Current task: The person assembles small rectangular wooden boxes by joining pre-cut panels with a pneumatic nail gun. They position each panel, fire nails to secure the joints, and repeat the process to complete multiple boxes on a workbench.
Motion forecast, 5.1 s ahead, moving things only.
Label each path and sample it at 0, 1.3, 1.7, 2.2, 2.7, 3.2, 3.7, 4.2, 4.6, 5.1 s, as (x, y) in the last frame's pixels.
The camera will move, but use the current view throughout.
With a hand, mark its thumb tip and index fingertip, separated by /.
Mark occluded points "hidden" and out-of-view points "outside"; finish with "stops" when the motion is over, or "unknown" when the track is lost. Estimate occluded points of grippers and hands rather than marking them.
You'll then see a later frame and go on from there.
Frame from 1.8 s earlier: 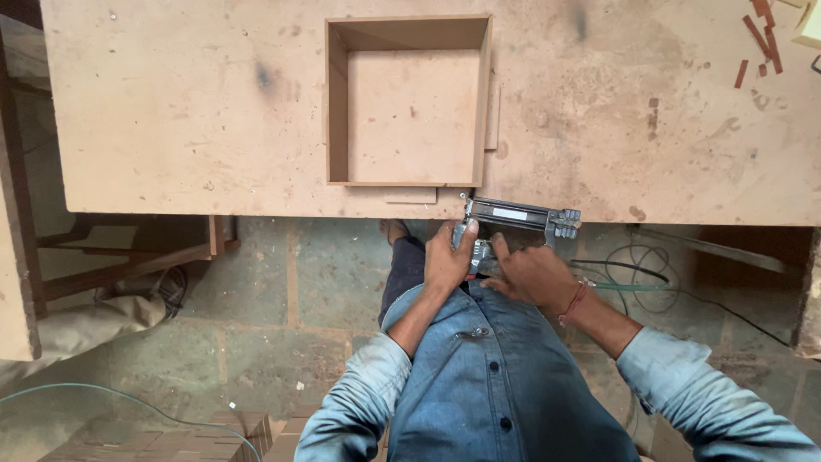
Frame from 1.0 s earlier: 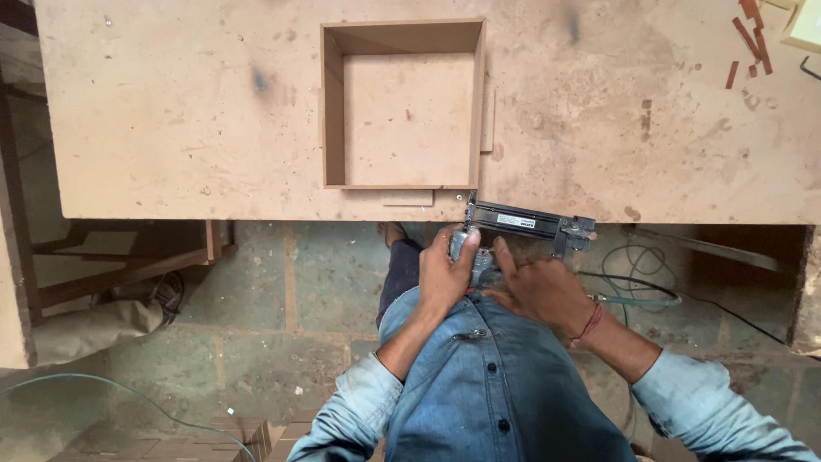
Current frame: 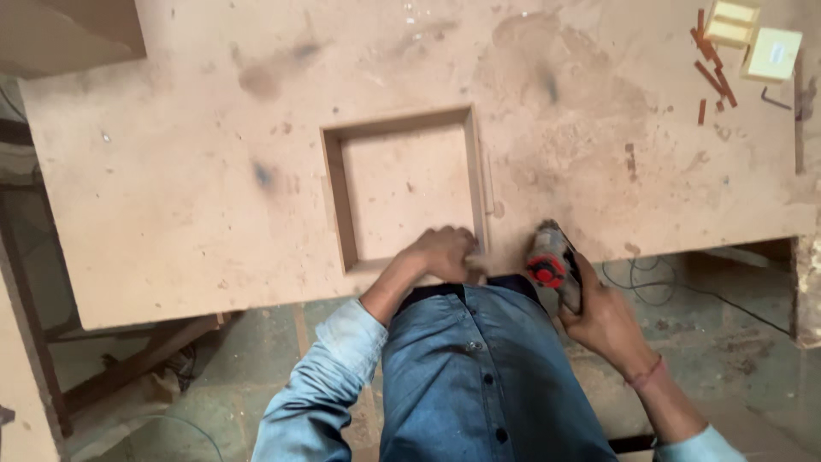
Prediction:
grey and red pneumatic nail gun: (554, 263) (515, 156) (511, 160) (512, 165) (520, 170) (535, 130) (501, 78) (497, 67) (507, 75) (515, 69)
left hand: (482, 283)/(475, 251) (462, 138)/(452, 138) (461, 134)/(454, 136) (465, 140)/(433, 124) (462, 145)/(440, 136) (466, 145)/(442, 134) (479, 145)/(434, 123) (482, 156)/(437, 129) stops
right hand: (566, 304)/(580, 249) (520, 164)/(513, 162) (517, 169)/(510, 166) (519, 175)/(515, 176) (526, 182)/(526, 181) (549, 139)/(539, 135) (511, 77)/(508, 82) (504, 65)/(506, 72) (524, 64)/(504, 71) (534, 57)/(522, 61)

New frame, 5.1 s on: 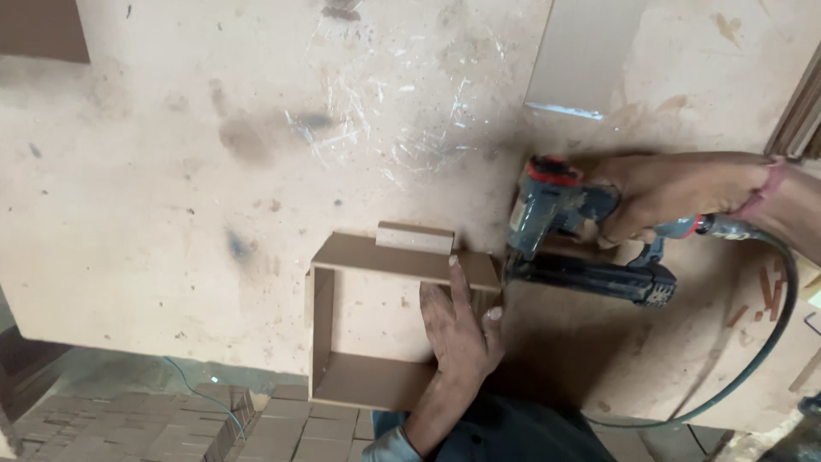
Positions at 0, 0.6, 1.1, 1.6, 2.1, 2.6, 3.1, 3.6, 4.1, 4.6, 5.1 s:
grey and red pneumatic nail gun: (577, 234) (623, 228) (599, 198) (405, 143) (388, 135) (404, 146) (420, 158) (417, 155) (356, 115) (299, 197) (260, 268)
left hand: (496, 309)/(449, 263) (329, 211)/(340, 199) (327, 223)/(351, 203) (334, 208)/(342, 200) (340, 212)/(345, 201) (339, 210)/(337, 207) (325, 205)/(310, 204) (304, 212)/(310, 199) (285, 211)/(296, 198) (196, 251)/(218, 243) (229, 254)/(232, 223)
right hand: (607, 241)/(591, 220) (638, 265)/(646, 238) (602, 235)/(618, 207) (411, 149)/(413, 145) (396, 145)/(402, 145) (413, 153)/(411, 140) (431, 165)/(439, 145) (434, 168)/(435, 160) (389, 129)/(366, 110) (250, 250)/(276, 207) (221, 299)/(257, 258)

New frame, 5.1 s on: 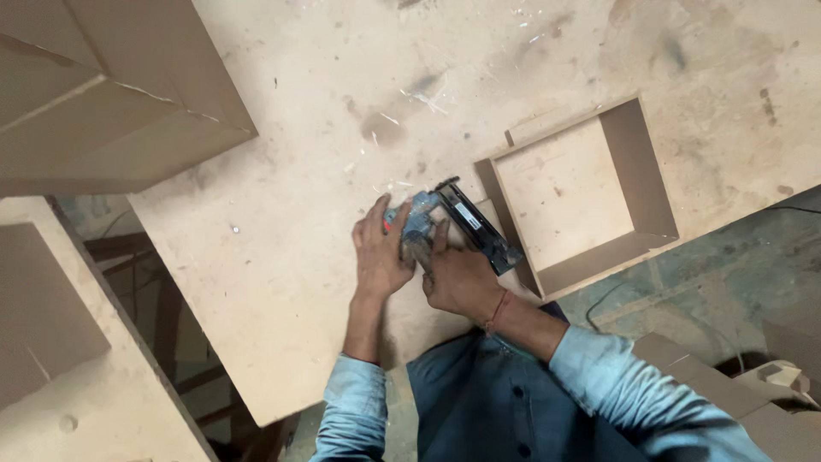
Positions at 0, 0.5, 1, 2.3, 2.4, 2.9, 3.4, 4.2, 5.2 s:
grey and red pneumatic nail gun: (446, 231) (445, 222) (444, 218) (446, 210) (450, 210) (594, 277) (709, 377) (495, 306) (480, 287)
left hand: (404, 250)/(406, 203) (405, 231)/(417, 189) (405, 218)/(416, 181) (402, 209)/(409, 176) (402, 210)/(398, 179) (484, 282)/(502, 248) (477, 259)/(504, 239) (493, 252)/(541, 246) (495, 236)/(541, 237)
right hand: (430, 277)/(442, 220) (420, 265)/(451, 216) (425, 265)/(454, 213) (424, 264)/(453, 204) (429, 269)/(462, 205) (556, 327)/(624, 281) (674, 398)/(709, 364) (491, 321)/(487, 300) (470, 303)/(470, 282)

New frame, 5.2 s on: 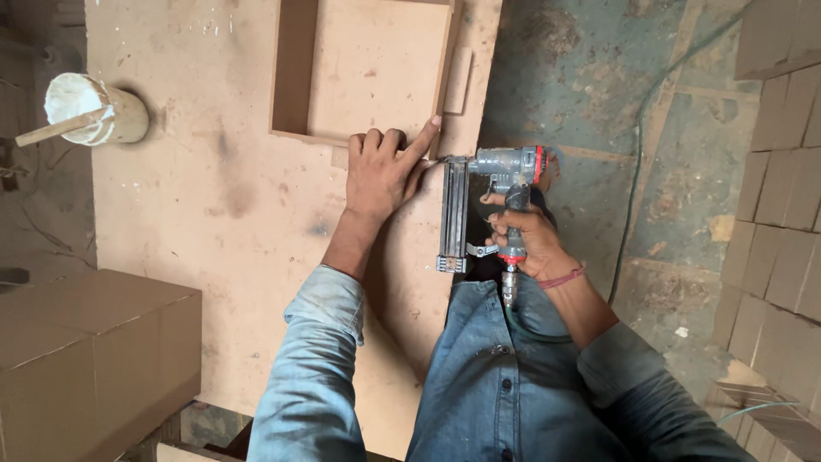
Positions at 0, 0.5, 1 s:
left hand: (425, 161)/(437, 118) (427, 150)/(438, 109) (425, 143)/(437, 102)

